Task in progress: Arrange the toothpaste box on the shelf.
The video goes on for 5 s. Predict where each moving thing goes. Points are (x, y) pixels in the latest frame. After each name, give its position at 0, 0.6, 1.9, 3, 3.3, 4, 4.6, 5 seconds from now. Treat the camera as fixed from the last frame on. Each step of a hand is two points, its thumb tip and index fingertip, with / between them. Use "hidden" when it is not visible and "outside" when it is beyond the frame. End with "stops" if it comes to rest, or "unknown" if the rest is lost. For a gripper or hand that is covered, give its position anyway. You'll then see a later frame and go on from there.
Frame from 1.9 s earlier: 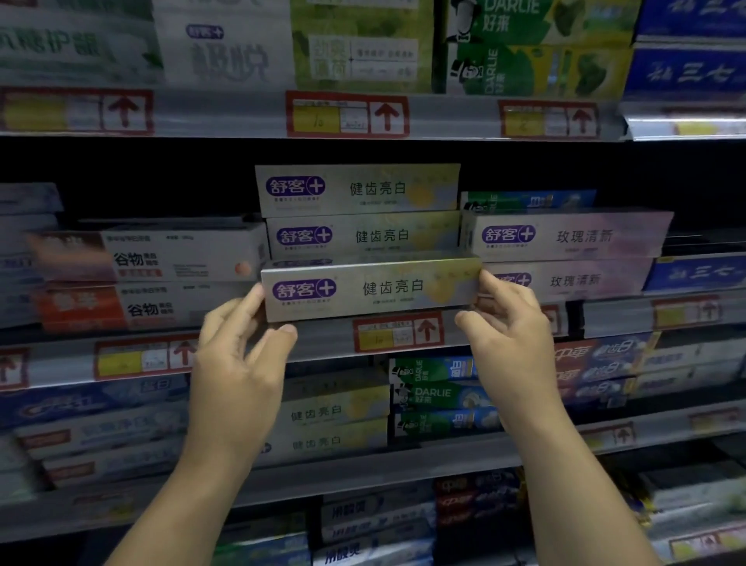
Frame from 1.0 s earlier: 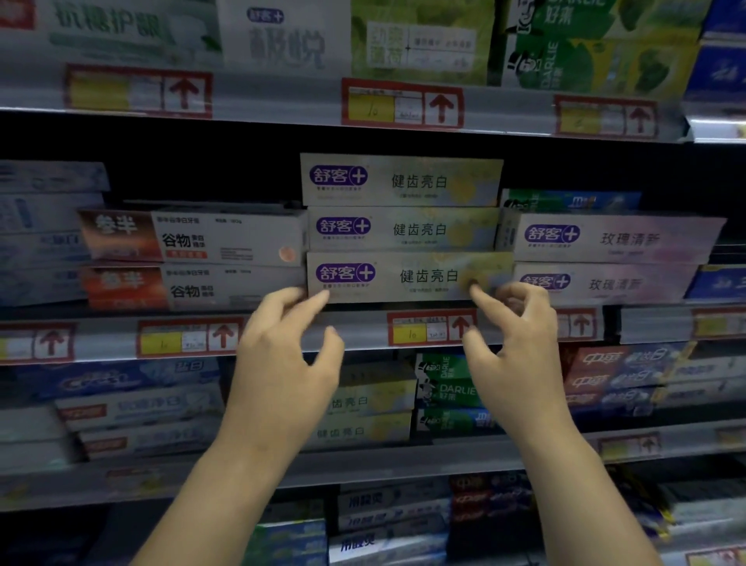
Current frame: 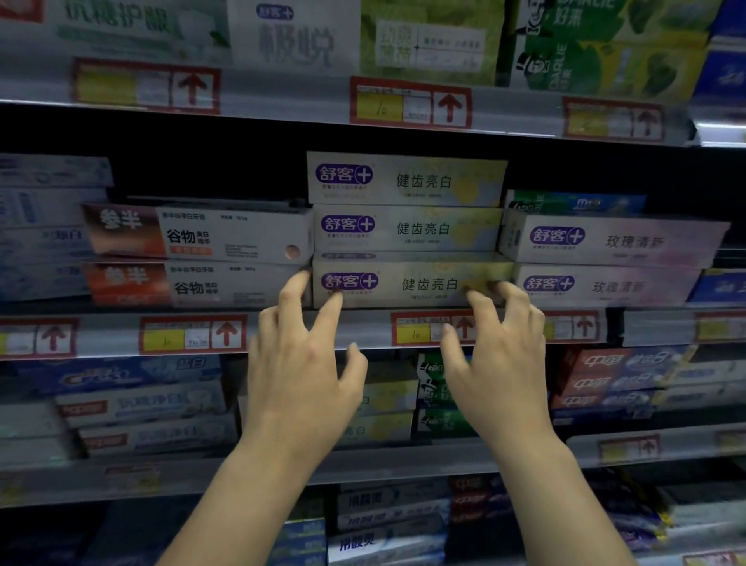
white and yellow Saky toothpaste box: (379, 397) (379, 397) (332, 407) (423, 241) stops
left hand: (350, 346)/(328, 295) (342, 368)/(340, 319) (200, 431)/(220, 415) (344, 282)/(310, 226) (331, 303)/(316, 243) (334, 316)/(329, 260) (316, 427)/(310, 373) (269, 449)/(255, 438)
right hand: (450, 327)/(472, 296) (441, 354)/(452, 308) (459, 396)/(447, 389) (535, 271)/(547, 232) (502, 292)/(512, 251) (490, 306)/(491, 267) (390, 402)/(398, 354) (393, 438)/(424, 404)

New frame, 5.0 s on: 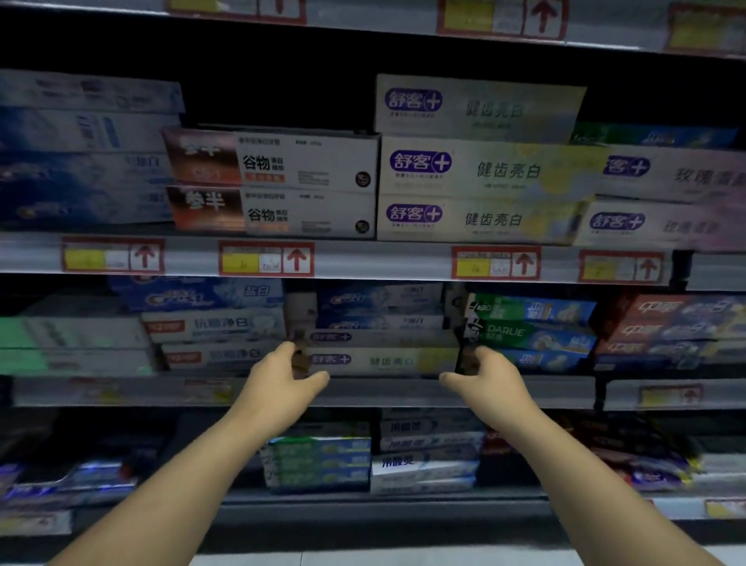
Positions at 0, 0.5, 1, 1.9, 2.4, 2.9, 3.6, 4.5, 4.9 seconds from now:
white and yellow Saky toothpaste box: (380, 361) (380, 360) (394, 339) (492, 162) (487, 122) (478, 129) (482, 115) stops
left hand: (330, 370)/(317, 360) (324, 356)/(312, 361) (309, 338)/(309, 322) (395, 192)/(359, 116) (398, 123)/(385, 49) (406, 142)/(377, 73) (375, 322)/(355, 248) (252, 381)/(228, 335) (210, 366)/(183, 322)
right hand: (443, 369)/(470, 342) (437, 367)/(456, 362) (484, 346)/(476, 326) (636, 189)/(653, 92) (625, 143)/(642, 69) (586, 160)/(629, 94) (447, 325)/(463, 248) (291, 394)/(309, 332) (243, 395)/(262, 328)

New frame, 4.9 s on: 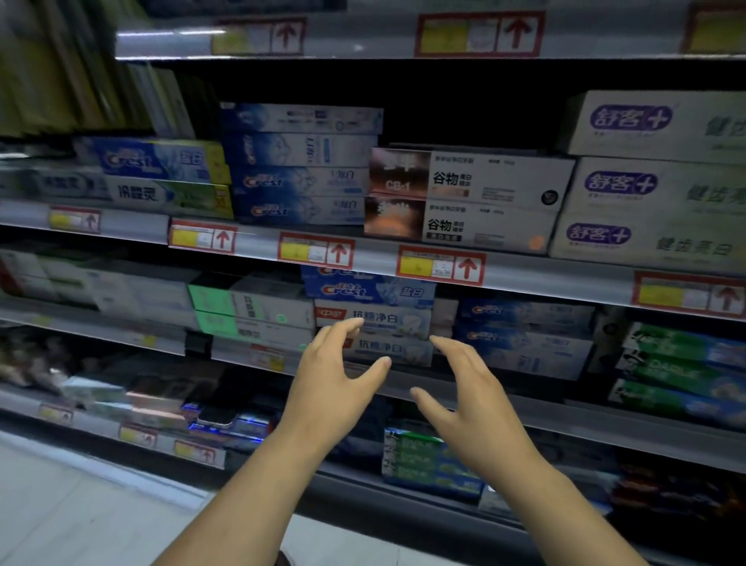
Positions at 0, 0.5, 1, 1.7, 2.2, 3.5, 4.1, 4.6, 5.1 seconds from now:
blue Crest toothpaste box: (302, 119) (302, 119) (302, 119) (298, 114) (295, 120) (531, 399) (519, 372) stops
left hand: (387, 354)/(363, 312) (307, 292)/(281, 260) (235, 184)/(204, 152) (240, 147)/(202, 105) (211, 143)/(184, 100) (456, 395)/(457, 374) (466, 362)/(458, 370) (464, 357)/(446, 324) (331, 288)/(321, 254)
right hand: (413, 384)/(429, 327) (329, 298)/(358, 247) (296, 200)/(325, 145) (335, 138)/(346, 142) (355, 148)/(364, 111) (611, 414)/(608, 399) (569, 389)/(585, 392) (538, 390)/(554, 350) (388, 290)/(391, 247)

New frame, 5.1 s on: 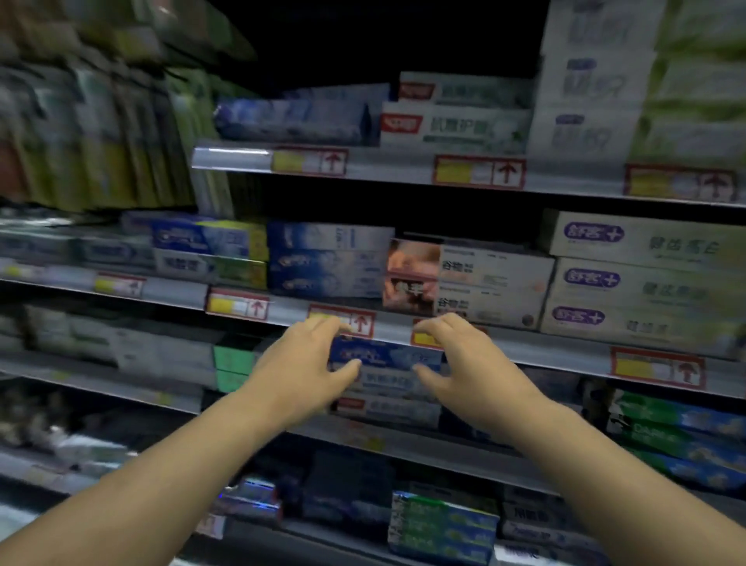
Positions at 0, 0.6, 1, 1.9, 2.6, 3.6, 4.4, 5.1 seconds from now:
blue Crest toothpaste box: (331, 238) (331, 238) (320, 233) (442, 386) (513, 410) (516, 417) stops
blue Crest toothpaste box: (329, 261) (329, 261) (329, 261) (329, 261) (329, 261) (329, 261) (329, 261) (308, 261)
left hand: (361, 358)/(350, 327) (288, 247)/(276, 236) (265, 242)/(251, 218) (376, 392)/(373, 363) (461, 407)/(457, 399) (487, 436)/(466, 398) (306, 282)/(292, 256) (274, 260)/(262, 265)
right hand: (411, 362)/(412, 324) (379, 239)/(386, 241) (378, 220)/(382, 222) (534, 401)/(525, 383) (594, 428)/(597, 439) (551, 446)/(567, 413) (363, 307)/(372, 261) (344, 264)/(346, 255)

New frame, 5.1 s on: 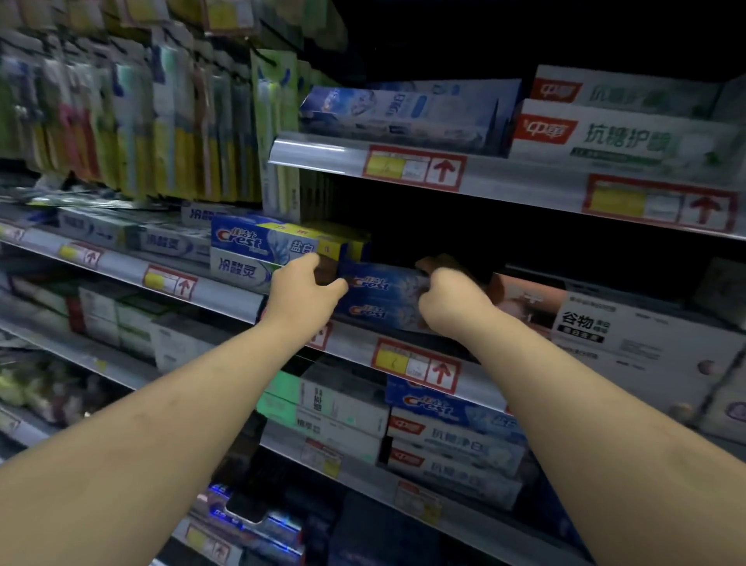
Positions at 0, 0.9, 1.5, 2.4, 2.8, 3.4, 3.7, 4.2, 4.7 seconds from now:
blue Crest toothpaste box: (382, 284) (417, 298) (564, 374) (647, 532) (671, 499) (644, 497) (644, 497) (657, 507) (657, 507)
left hand: (343, 278)/(329, 282) (360, 316)/(350, 270) (481, 386)/(488, 314) (589, 516)/(549, 472) (589, 483)/(595, 516) (569, 495)/(575, 513) (573, 505)/(569, 518) (614, 552)/(578, 466) (472, 381)/(448, 326)
right hand: (426, 294)/(427, 281) (526, 295)/(518, 325) (684, 423)/(665, 418) outside outside (737, 565)/(736, 556) outside outside/(729, 518) (597, 439)/(596, 368)

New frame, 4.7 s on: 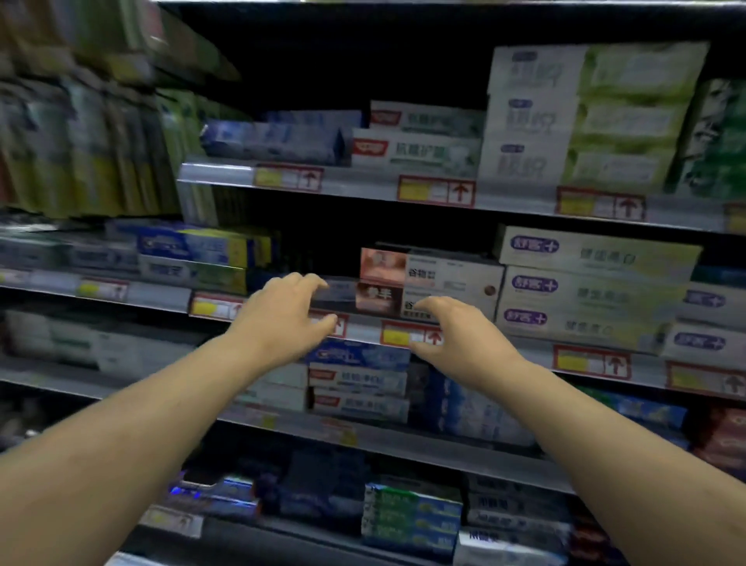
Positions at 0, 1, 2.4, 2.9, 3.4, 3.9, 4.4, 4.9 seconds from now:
blue Crest toothpaste box: (332, 292) (283, 270) (499, 386) (489, 372) stops
left hand: (337, 317)/(324, 286) (238, 274)/(240, 256) (442, 383)/(426, 360) (440, 383)/(443, 379) (432, 387)/(442, 388) (441, 390)/(443, 394) (442, 395)/(439, 394) (446, 412)/(434, 406)
right hand: (410, 337)/(415, 298) (351, 303)/(350, 282) (565, 396)/(565, 393) (539, 397)/(541, 391) (535, 408)/(534, 399) (534, 410)/(536, 403) (532, 413)/(533, 402) (539, 420)/(546, 419)

